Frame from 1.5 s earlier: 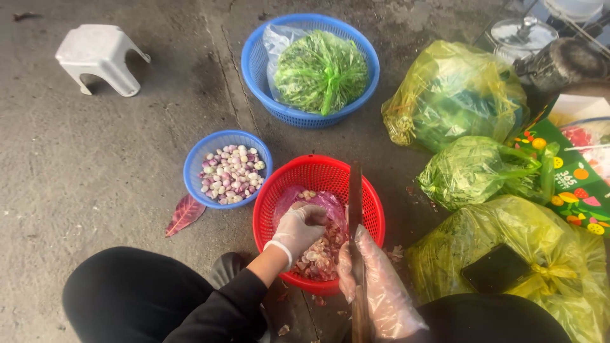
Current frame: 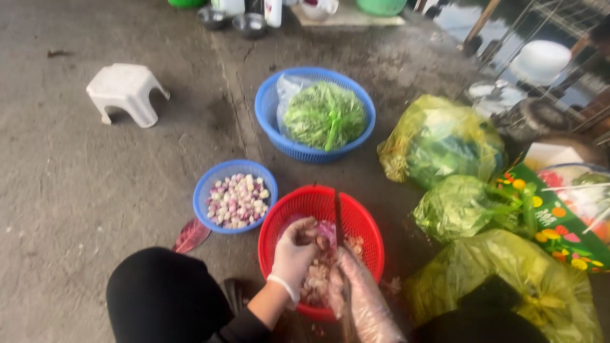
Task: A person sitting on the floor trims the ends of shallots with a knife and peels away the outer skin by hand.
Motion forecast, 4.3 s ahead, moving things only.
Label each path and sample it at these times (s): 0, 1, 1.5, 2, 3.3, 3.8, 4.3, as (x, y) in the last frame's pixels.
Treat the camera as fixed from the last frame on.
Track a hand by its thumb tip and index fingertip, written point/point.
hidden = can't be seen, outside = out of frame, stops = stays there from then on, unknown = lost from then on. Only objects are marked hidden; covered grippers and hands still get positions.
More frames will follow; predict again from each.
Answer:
left hand: (313, 251)/(313, 221) (316, 248)/(330, 229) (320, 247)/(328, 233) (316, 242)/(320, 232) (318, 242)/(321, 234) (318, 234)/(322, 230) (328, 249)/(328, 240)
right hand: (343, 254)/(329, 243) (345, 258)/(325, 252) (336, 265)/(331, 230) (338, 262)/(327, 239) unknown

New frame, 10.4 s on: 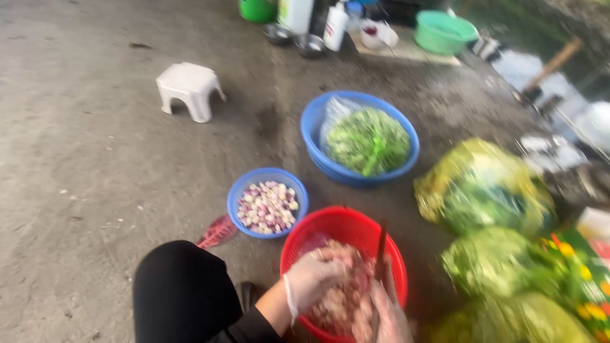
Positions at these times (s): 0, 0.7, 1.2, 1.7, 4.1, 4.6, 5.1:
long dark knife: (378, 281) (359, 271) (360, 266) (367, 274) hidden hidden (367, 276)
small pale shallot: hidden (343, 256) (350, 256) (357, 256) hidden hidden hidden
left hand: (345, 269)/(353, 260) (352, 267)/(352, 253) (355, 259)/(356, 257) (351, 258)/(355, 258) (352, 256)/(355, 255) (351, 250)/(356, 251) (353, 270)/(363, 260)
right hand: (379, 289)/(382, 264) (352, 281)/(358, 251) (358, 279)/(359, 252) (368, 286)/(363, 251) unknown

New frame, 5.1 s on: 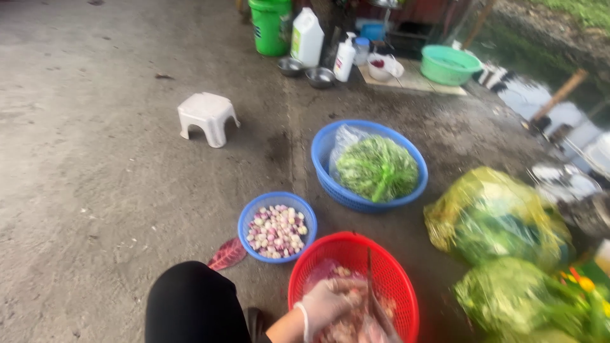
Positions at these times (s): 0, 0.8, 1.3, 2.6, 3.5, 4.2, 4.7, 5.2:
long dark knife: (370, 307) (376, 316) (391, 314) (363, 318) (369, 314) (383, 314) (382, 320) (384, 311)
left hand: (356, 300)/(366, 289) (359, 301)/(361, 291) (351, 287)/(360, 282) (355, 293)/(360, 285) (363, 295)/(363, 291) (354, 285)/(361, 282) stops
right hand: (368, 323)/(363, 293) (375, 321)/(367, 288) (392, 314)/(389, 286) (352, 316)/(366, 287) (356, 319)/(370, 290) (392, 312)/(374, 307) (393, 308)/(371, 317) (392, 315)/(369, 316)

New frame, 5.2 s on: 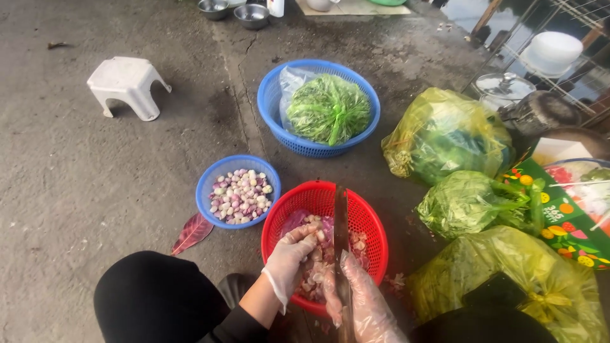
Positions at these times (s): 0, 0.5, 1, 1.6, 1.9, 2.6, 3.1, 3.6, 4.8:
long dark knife: (342, 255) (334, 257) (333, 267) (333, 257) (325, 258) (337, 257) (342, 263) (331, 261) (323, 255)
left hand: (313, 238)/(318, 229) (319, 241)/(319, 229) (319, 243)/(320, 231) (320, 241)/(321, 227) (322, 251)/(324, 225) (319, 246)/(320, 228) (318, 246)/(325, 232) (321, 246)/(326, 238) (322, 248)/(323, 243)
right hand: (351, 258)/(330, 264) (339, 262)/(323, 249) (333, 261)/(325, 240) (329, 263)/(330, 236) (319, 268)/(319, 244) (338, 258)/(327, 238) (340, 254)/(334, 234) (319, 261)/(327, 231) (316, 274)/(321, 240)

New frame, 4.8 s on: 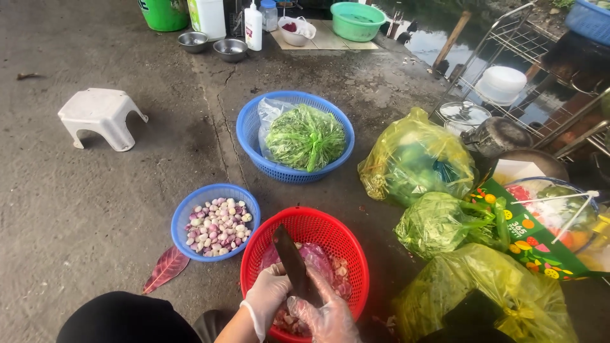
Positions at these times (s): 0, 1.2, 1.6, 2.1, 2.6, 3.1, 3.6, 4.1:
long dark knife: (301, 284) (315, 281) (316, 289) (314, 284) (317, 283) (313, 294) (320, 286) (330, 298)
small white and purple shallot: hidden (303, 260) (305, 261) (299, 262) (303, 263) (302, 265) (305, 271) (291, 263)
left hand: (301, 277)/(302, 271) (298, 267)/(300, 268) (303, 268)/(298, 277) (297, 266)/(299, 268) (299, 267)/(305, 262) (297, 269)/(303, 263) (301, 277)/(308, 265) (264, 246)/(294, 253)
right hand: (295, 305)/(300, 269) (318, 293)/(307, 262) (315, 290)/(313, 260) (316, 292)/(307, 261) (320, 288)/(306, 265) (309, 294)/(306, 262) (320, 287)/(317, 258) (332, 278)/(321, 278)

